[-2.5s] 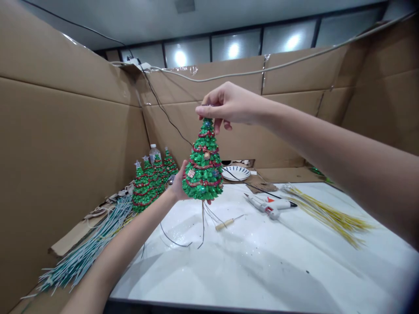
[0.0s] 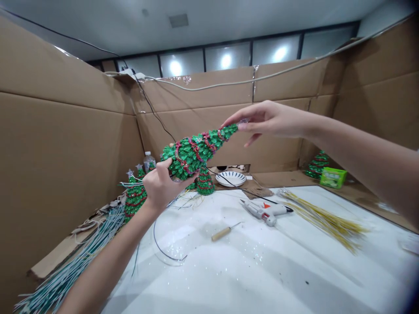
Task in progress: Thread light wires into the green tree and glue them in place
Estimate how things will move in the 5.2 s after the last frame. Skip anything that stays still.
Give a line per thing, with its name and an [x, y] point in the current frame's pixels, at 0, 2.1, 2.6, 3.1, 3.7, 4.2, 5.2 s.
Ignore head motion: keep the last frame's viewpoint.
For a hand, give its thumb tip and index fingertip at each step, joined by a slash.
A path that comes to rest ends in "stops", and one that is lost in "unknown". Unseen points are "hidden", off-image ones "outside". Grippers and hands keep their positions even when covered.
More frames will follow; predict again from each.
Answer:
green ceramic Christmas tree: [195, 151] [203, 189] [197, 214] [194, 221] stops
left hand: [194, 176]/[172, 161] [196, 204]/[197, 197] unknown
right hand: [237, 131]/[222, 126] [202, 144]/[204, 149] [193, 180]/[197, 184] [189, 186]/[193, 188] [219, 182]/[221, 181] [293, 192]/[292, 191] [296, 191]/[294, 193]

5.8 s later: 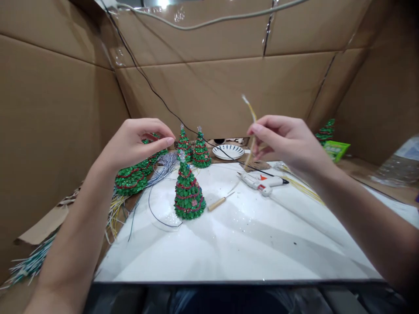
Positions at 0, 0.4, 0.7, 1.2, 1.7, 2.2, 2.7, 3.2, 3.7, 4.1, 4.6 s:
green ceramic Christmas tree: [188, 193] [189, 196] [188, 196] [186, 196] [185, 194] [183, 194] [181, 195] [175, 202] stops
yellow and white light wire: [253, 140] [197, 121] [198, 146] [229, 172] [228, 211] [218, 230] [215, 235] [243, 183] [240, 195] [239, 192] [246, 210]
left hand: [173, 143]/[174, 144] [185, 176]/[171, 184] [189, 178]/[178, 189] [182, 170]/[182, 172] [178, 161]/[185, 156] [177, 163]/[184, 156] [177, 163]/[185, 155] [182, 183]/[185, 187] [185, 191]/[183, 198] [187, 195]/[184, 201] [184, 190]/[183, 195]
right hand: [248, 129]/[248, 139] [187, 103]/[189, 119] [181, 161]/[187, 169] [202, 182]/[205, 190] [206, 193]/[205, 195] [204, 201]/[210, 207] [200, 209]/[208, 216] [214, 180]/[213, 188] [201, 186]/[201, 193] [200, 188]/[201, 190] [197, 194]/[197, 194]

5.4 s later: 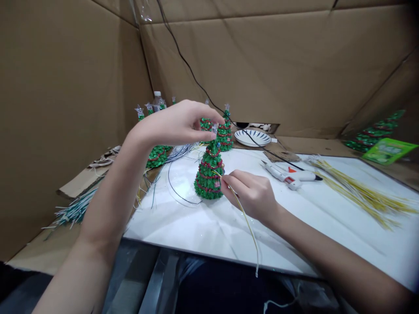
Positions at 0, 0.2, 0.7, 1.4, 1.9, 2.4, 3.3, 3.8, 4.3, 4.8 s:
green ceramic Christmas tree: [211, 173] [210, 173] [210, 173] [210, 173] [212, 168] [211, 161] [211, 162] [211, 162] [206, 155] [206, 147]
yellow and white light wire: [244, 212] [241, 214] [238, 219] [250, 201] [239, 127] [200, 119] [212, 164] [200, 124] [184, 123] [179, 121]
left hand: [213, 136]/[223, 128] [213, 138]/[221, 130] [212, 138]/[222, 130] [218, 145]/[224, 135] [222, 131]/[222, 130] [215, 126]/[212, 126] [212, 123]/[210, 125] [210, 126]/[210, 126] [196, 125]/[197, 126] [189, 124]/[191, 124]
right hand: [225, 181]/[227, 187] [223, 182]/[226, 188] [222, 184]/[223, 191] [217, 173]/[218, 175] [217, 152]/[219, 162] [203, 127]/[207, 127] [213, 159]/[211, 164] [206, 142]/[204, 143] [214, 147]/[216, 152] [206, 160]/[201, 157]

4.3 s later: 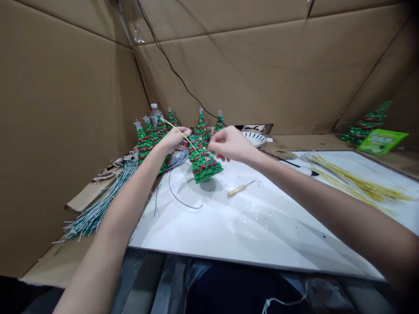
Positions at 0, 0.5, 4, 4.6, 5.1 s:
green ceramic Christmas tree: [203, 160] [202, 153] [194, 149] [186, 147] [198, 150]
yellow and white light wire: [180, 132] [175, 131] [181, 131] [202, 157] [217, 175]
right hand: [209, 152]/[211, 157] [203, 165]/[198, 163] [194, 154]/[191, 158] [209, 164]/[209, 168] [240, 193]/[238, 198]

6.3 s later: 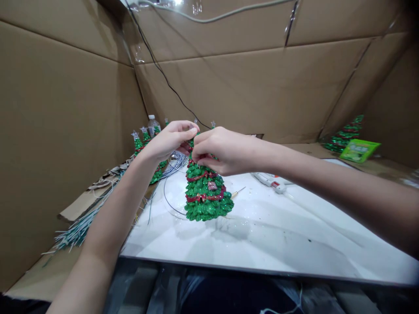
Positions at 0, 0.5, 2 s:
right hand: [204, 161]/[202, 170] [204, 165]/[204, 172] [202, 165]/[211, 175]

